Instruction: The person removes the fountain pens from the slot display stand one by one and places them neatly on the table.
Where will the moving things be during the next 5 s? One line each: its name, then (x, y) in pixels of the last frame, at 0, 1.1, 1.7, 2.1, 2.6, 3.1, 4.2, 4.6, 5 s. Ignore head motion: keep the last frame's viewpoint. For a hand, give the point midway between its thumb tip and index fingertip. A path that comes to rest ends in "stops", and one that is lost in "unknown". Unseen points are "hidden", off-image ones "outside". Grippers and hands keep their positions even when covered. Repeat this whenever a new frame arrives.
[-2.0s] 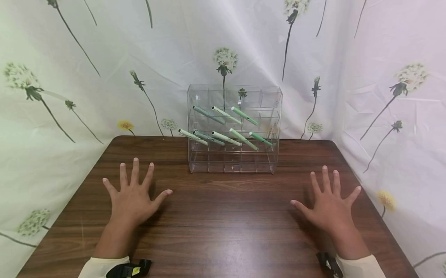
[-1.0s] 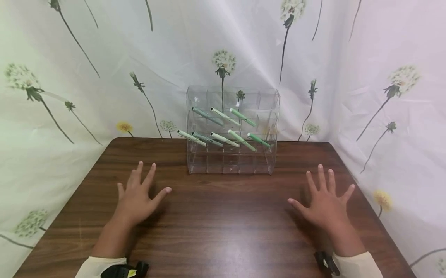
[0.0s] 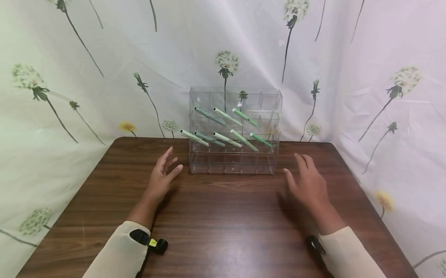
bright green fountain pen: (262, 141) (262, 141) (261, 139) (260, 139) (261, 139) (263, 137) (274, 128) (271, 130) (262, 143)
left hand: (168, 156) (182, 149) (185, 152) (185, 152) unknown
right hand: (281, 161) (254, 139) (250, 138) (247, 140) (248, 141) (248, 138) (263, 126) (260, 130) (256, 131)

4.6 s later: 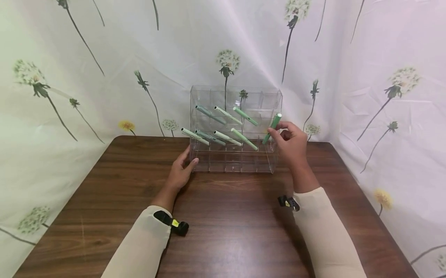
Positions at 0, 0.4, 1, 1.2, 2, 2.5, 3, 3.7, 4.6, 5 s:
bright green fountain pen: (272, 129) (263, 142) (247, 160) (239, 165) (212, 185) (204, 191) (200, 196) (195, 198) stops
right hand: (261, 129) (256, 130) (240, 143) (232, 149) (204, 171) (196, 177) (192, 182) (186, 186) stops

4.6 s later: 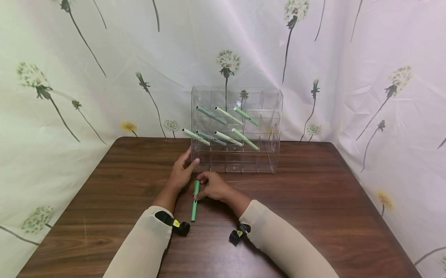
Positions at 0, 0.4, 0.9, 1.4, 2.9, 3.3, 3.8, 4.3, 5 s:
right hand: (186, 188) (186, 188) (186, 187) (186, 187) (199, 170) (211, 150) (226, 140) (233, 138) (232, 137)

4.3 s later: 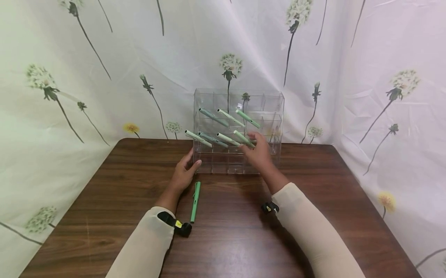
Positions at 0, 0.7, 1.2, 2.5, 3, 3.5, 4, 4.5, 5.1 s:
light green fountain pen: (246, 141) (246, 140) (246, 139) (247, 131) (234, 155) (225, 168) (218, 179) (212, 190) (208, 196)
right hand: (235, 140) (234, 139) (234, 139) (236, 131) (227, 139) (217, 152) (209, 165) (203, 175) (200, 180)

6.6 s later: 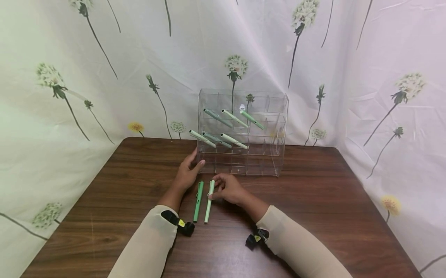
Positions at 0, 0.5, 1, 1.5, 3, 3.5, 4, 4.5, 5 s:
right hand: (201, 189) (202, 190) (201, 190) (201, 189) (215, 154) (223, 142) (222, 141) stops

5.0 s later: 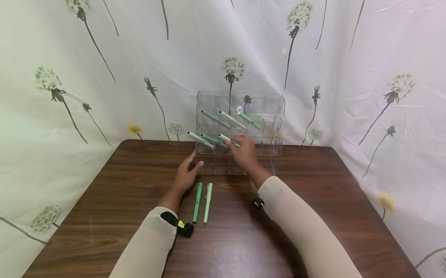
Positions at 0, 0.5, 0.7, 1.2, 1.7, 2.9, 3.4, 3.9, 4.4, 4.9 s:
pale mint-white fountain pen: (231, 141) (232, 141) (232, 139) (232, 133) (230, 133) (229, 176) (223, 188) (221, 199) stops
right hand: (218, 140) (219, 140) (219, 138) (220, 133) (219, 134) (216, 158) (215, 172) (213, 184) stops

